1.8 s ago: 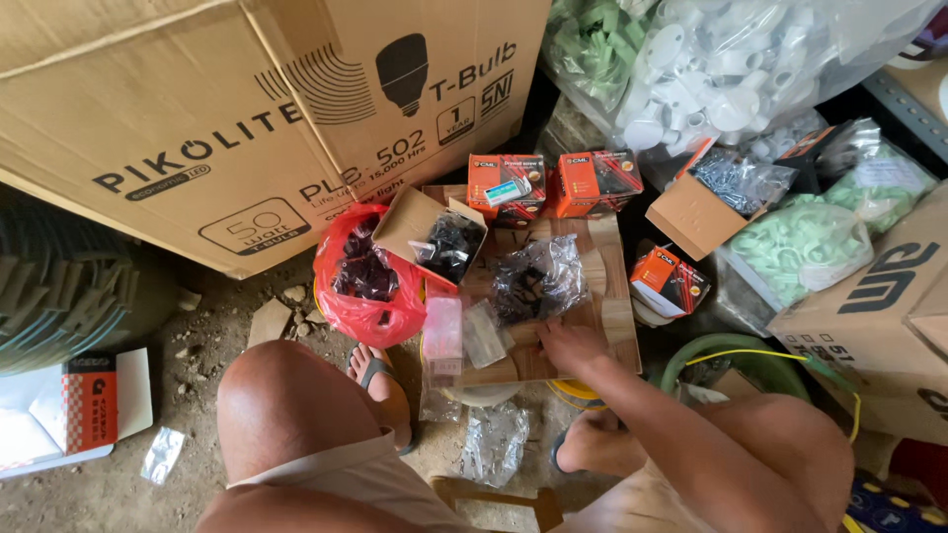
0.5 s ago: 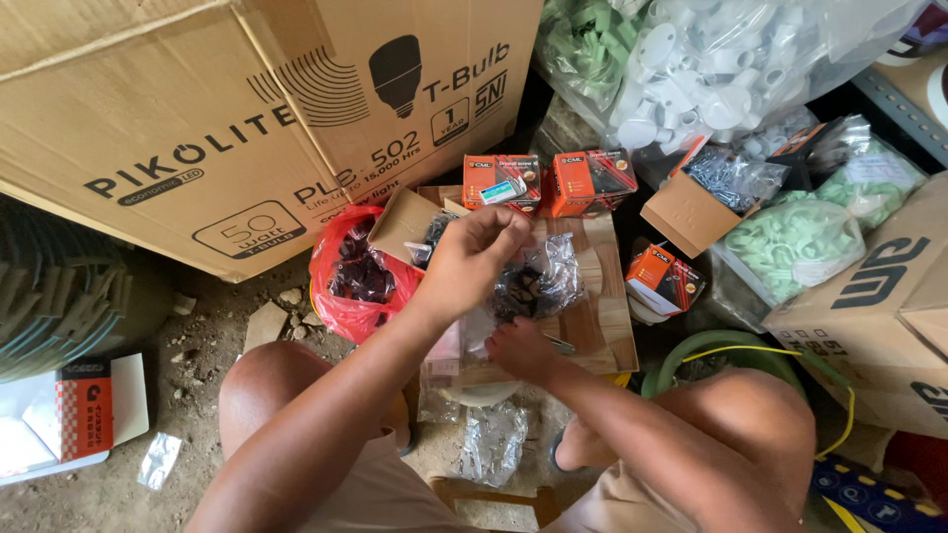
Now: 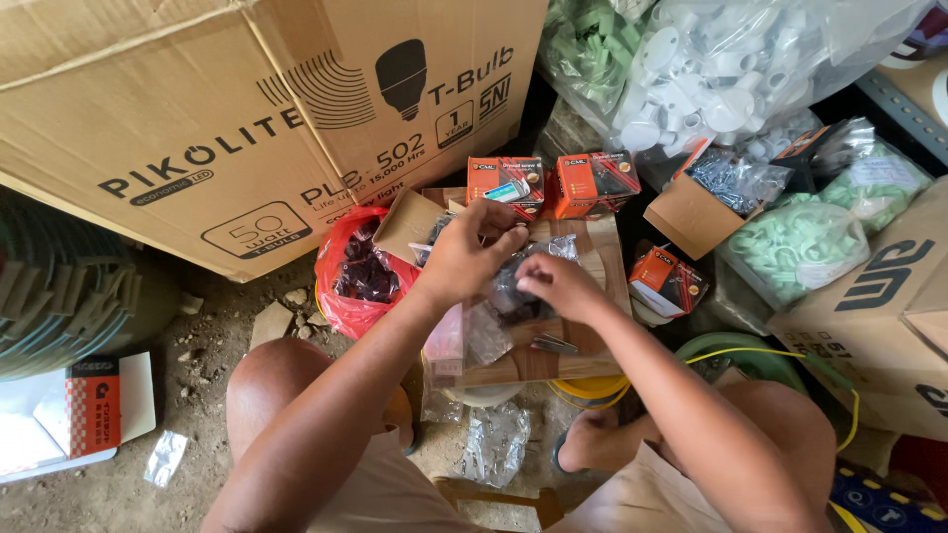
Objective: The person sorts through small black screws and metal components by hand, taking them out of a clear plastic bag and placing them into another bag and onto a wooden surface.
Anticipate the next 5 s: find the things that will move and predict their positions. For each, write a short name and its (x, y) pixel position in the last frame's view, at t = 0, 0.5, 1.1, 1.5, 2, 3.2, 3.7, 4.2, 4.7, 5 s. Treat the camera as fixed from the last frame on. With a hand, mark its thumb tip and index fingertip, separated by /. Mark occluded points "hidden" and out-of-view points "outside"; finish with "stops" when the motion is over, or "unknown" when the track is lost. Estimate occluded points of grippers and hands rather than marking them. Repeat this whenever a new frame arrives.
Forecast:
small clear zip bag: (507, 230) (547, 229) (550, 226) (553, 231) (551, 238) (558, 233) (563, 226) (563, 236) (545, 237) (544, 237)
left hand: (530, 242)/(516, 227) (543, 223)/(541, 221) (565, 222)/(557, 223) (563, 229)/(554, 230) (558, 235)/(548, 239) (563, 249)/(553, 238) (561, 219)/(574, 209) (581, 252)/(562, 231) (553, 229)/(559, 233) (566, 238)/(557, 248)
right hand: (520, 291)/(520, 282) (565, 248)/(566, 237) (545, 256)/(548, 260) (539, 264)/(545, 270) (540, 275)/(548, 284) (536, 274)/(549, 277) (548, 268)/(558, 280) (549, 270)/(561, 288) (547, 269)/(554, 273) (539, 260)/(545, 268)

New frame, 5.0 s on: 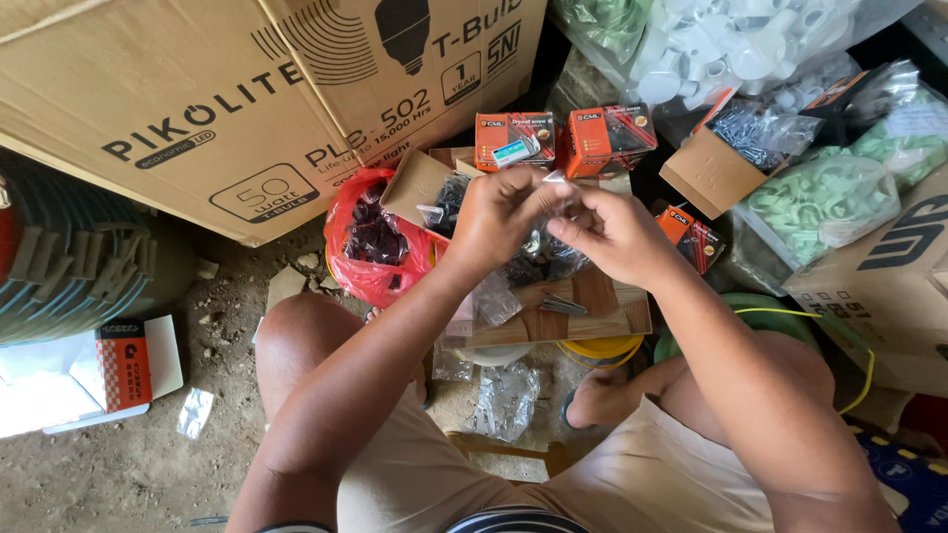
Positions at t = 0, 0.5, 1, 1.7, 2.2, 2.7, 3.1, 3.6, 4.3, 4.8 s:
small clear zip bag: (551, 195) (555, 205) (557, 215) (551, 224) (559, 231) (559, 231) (554, 226) (531, 200) (515, 193) (520, 194)
larger clear plastic bag with printed logos: (548, 259) (548, 259) (548, 259) (548, 259) (548, 259) (548, 259) (548, 259) (548, 259) (549, 235) (561, 221)
bunch of small black screws: (526, 268) (526, 268) (526, 268) (526, 268) (526, 268) (526, 268) (526, 268) (526, 268) (526, 268) (560, 241)
left hand: (574, 195)/(565, 206) (560, 208)/(559, 187) (555, 223)/(544, 220) (555, 268)/(540, 265) (556, 294)/(539, 285) (565, 279)/(558, 216) (560, 257)/(551, 221) (546, 232)/(533, 203) (542, 221)/(524, 192) (540, 222)/(526, 198)
right hand: (546, 219)/(553, 227) (566, 226)/(577, 232) (564, 234)/(567, 212) (588, 215)/(582, 231) (581, 272)/(572, 245) (564, 285)/(558, 240) (554, 270)/(550, 248) (578, 210)/(573, 199) (567, 245)/(581, 254) (577, 229)/(593, 223)

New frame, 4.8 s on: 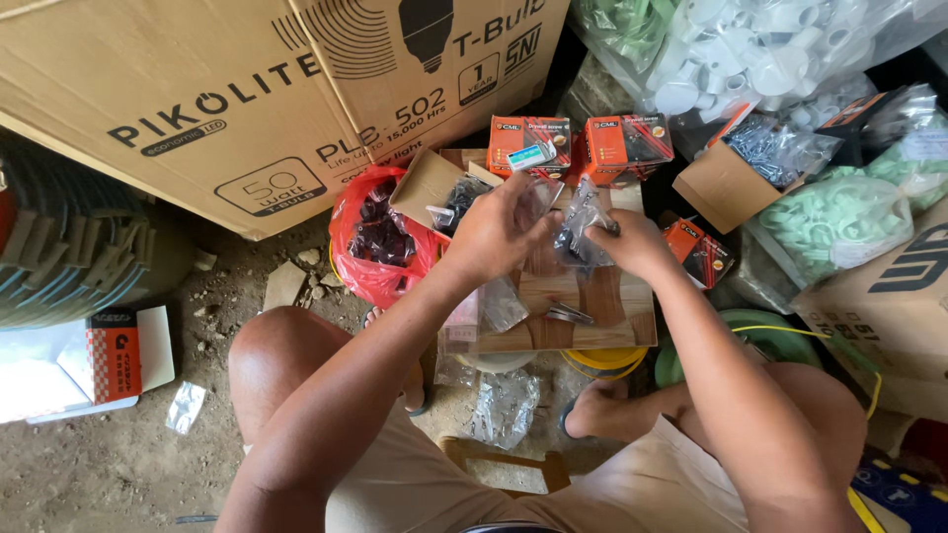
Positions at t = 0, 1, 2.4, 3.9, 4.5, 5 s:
larger clear plastic bag with printed logos: (579, 230) (547, 261) (544, 263) (556, 246) (576, 238) (580, 237)
bunch of small black screws: (572, 249) (550, 265) (538, 275) (530, 274) stops
right hand: (588, 238)/(603, 231) (563, 266)/(578, 255) (557, 252)/(566, 250) (581, 239)/(587, 233) (594, 241)/(589, 242) (591, 235)/(589, 241)

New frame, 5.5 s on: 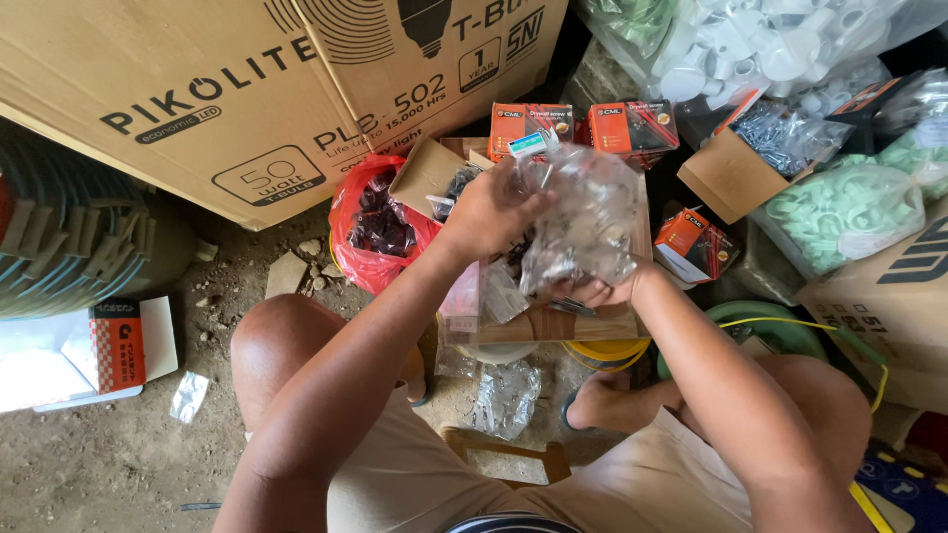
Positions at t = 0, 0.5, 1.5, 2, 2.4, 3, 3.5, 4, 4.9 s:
small clear zip bag: (518, 178) (491, 157) (489, 161) (480, 144) (489, 163) (473, 141) (446, 126) (421, 128) (453, 123)
larger clear plastic bag with printed logos: (581, 219) (559, 200) (559, 210) (550, 182) (558, 191) (545, 174) (559, 166) (539, 136) (568, 141)
left hand: (562, 210)/(539, 198) (520, 176)/(507, 173) (532, 166)/(509, 173) (512, 147)/(493, 166) (530, 167)/(511, 187) (509, 145)/(491, 170) (486, 129)/(466, 151) (457, 128)/(444, 149) (491, 130)/(458, 140)
right hand: (573, 258)/(540, 278) (646, 180)/(567, 193) (601, 184)/(617, 169) (561, 226)/(561, 212) (571, 202)/(579, 194) (587, 199)/(585, 210) (604, 208)/(593, 208) (639, 240)/(604, 216) (613, 220)/(621, 188)

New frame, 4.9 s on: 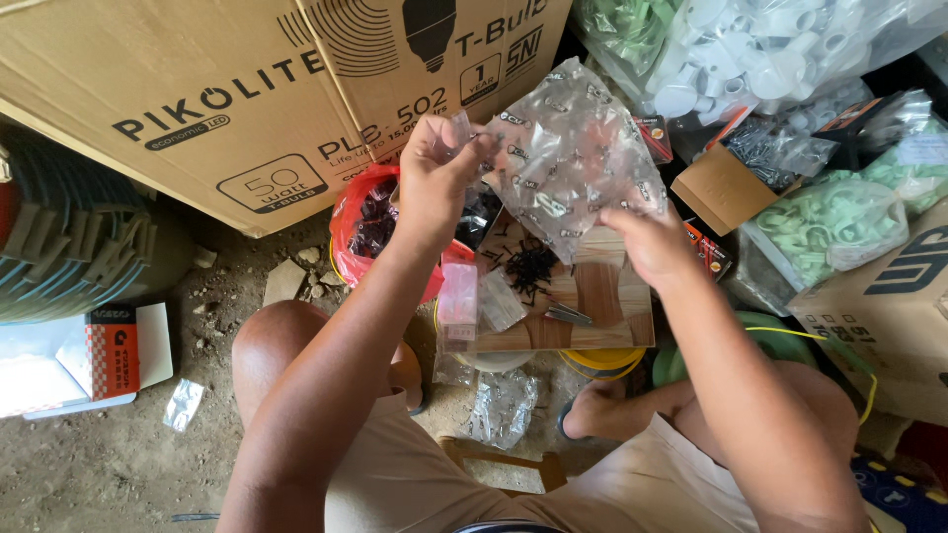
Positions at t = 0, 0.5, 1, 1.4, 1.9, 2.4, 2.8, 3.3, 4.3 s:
small clear zip bag: (456, 136) (497, 168) (496, 161) (503, 151) (532, 185) (553, 227) (551, 221) (553, 230) (524, 196)
larger clear plastic bag with printed logos: (569, 155) (587, 233) (580, 228) (590, 211) (728, 241) (720, 277) stops
left hand: (493, 144)/(461, 153) (536, 196)/(514, 189) (531, 190)/(504, 180) (539, 171)/(505, 166) (563, 213)/(530, 203) (578, 270)/(551, 236) (580, 271)/(549, 219) (576, 280)/(547, 209) (544, 227)/(529, 212)
right hand: (609, 232)/(617, 201) (668, 188)/(634, 170) (650, 184)/(658, 180) (628, 207)/(625, 189) (775, 213)/(789, 209) (630, 204)/(615, 196) (573, 255)/(574, 231) (572, 244)/(579, 257) (618, 192)/(621, 185)

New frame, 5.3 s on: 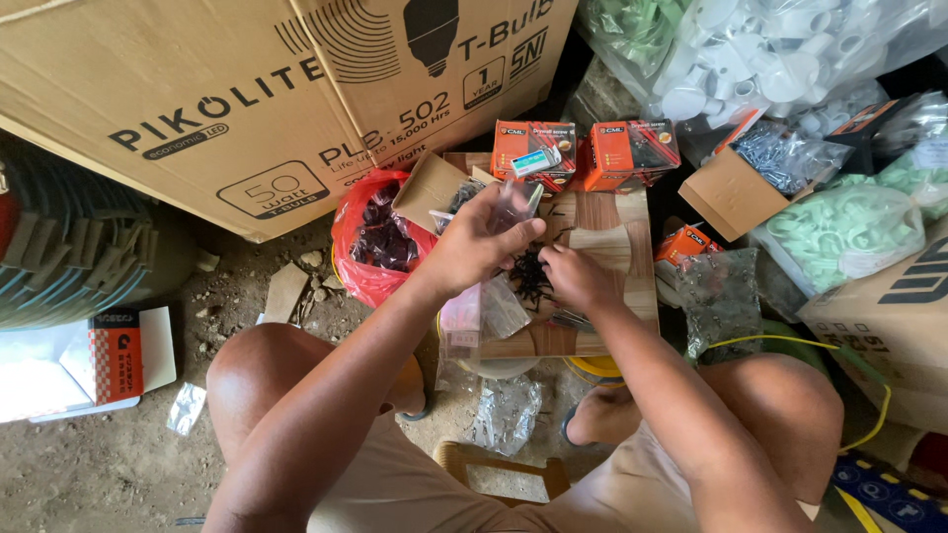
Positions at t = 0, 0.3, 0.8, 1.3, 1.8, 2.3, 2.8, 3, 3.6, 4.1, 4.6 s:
small clear zip bag: (514, 206) (515, 208) (534, 216) (550, 225) (561, 225) (556, 237) (564, 235) (564, 232) (564, 227) (572, 235) (566, 219)
single black screw: hidden (544, 260) (569, 191) (587, 209) (592, 211) (592, 206) (601, 190) (594, 198) (597, 197) (587, 209) hidden
left hand: (545, 232)/(528, 221) (546, 239)/(531, 222) (560, 253)/(546, 230) (575, 269)/(560, 235) (589, 272)/(576, 235) (567, 235)/(568, 237) (561, 231)/(566, 224) (561, 224)/(571, 218) (559, 222)/(565, 210) (577, 231)/(582, 213) (553, 211)/(565, 206)
right hand: (543, 276)/(546, 270) (542, 275)/(545, 263) (579, 205)/(577, 193) (594, 225)/(592, 207) (603, 224)/(597, 216) (605, 221)/(598, 209) (619, 206)/(615, 189) (613, 217)/(607, 199) (613, 216)/(609, 200) (600, 222)/(592, 210) (599, 215)/(598, 198)

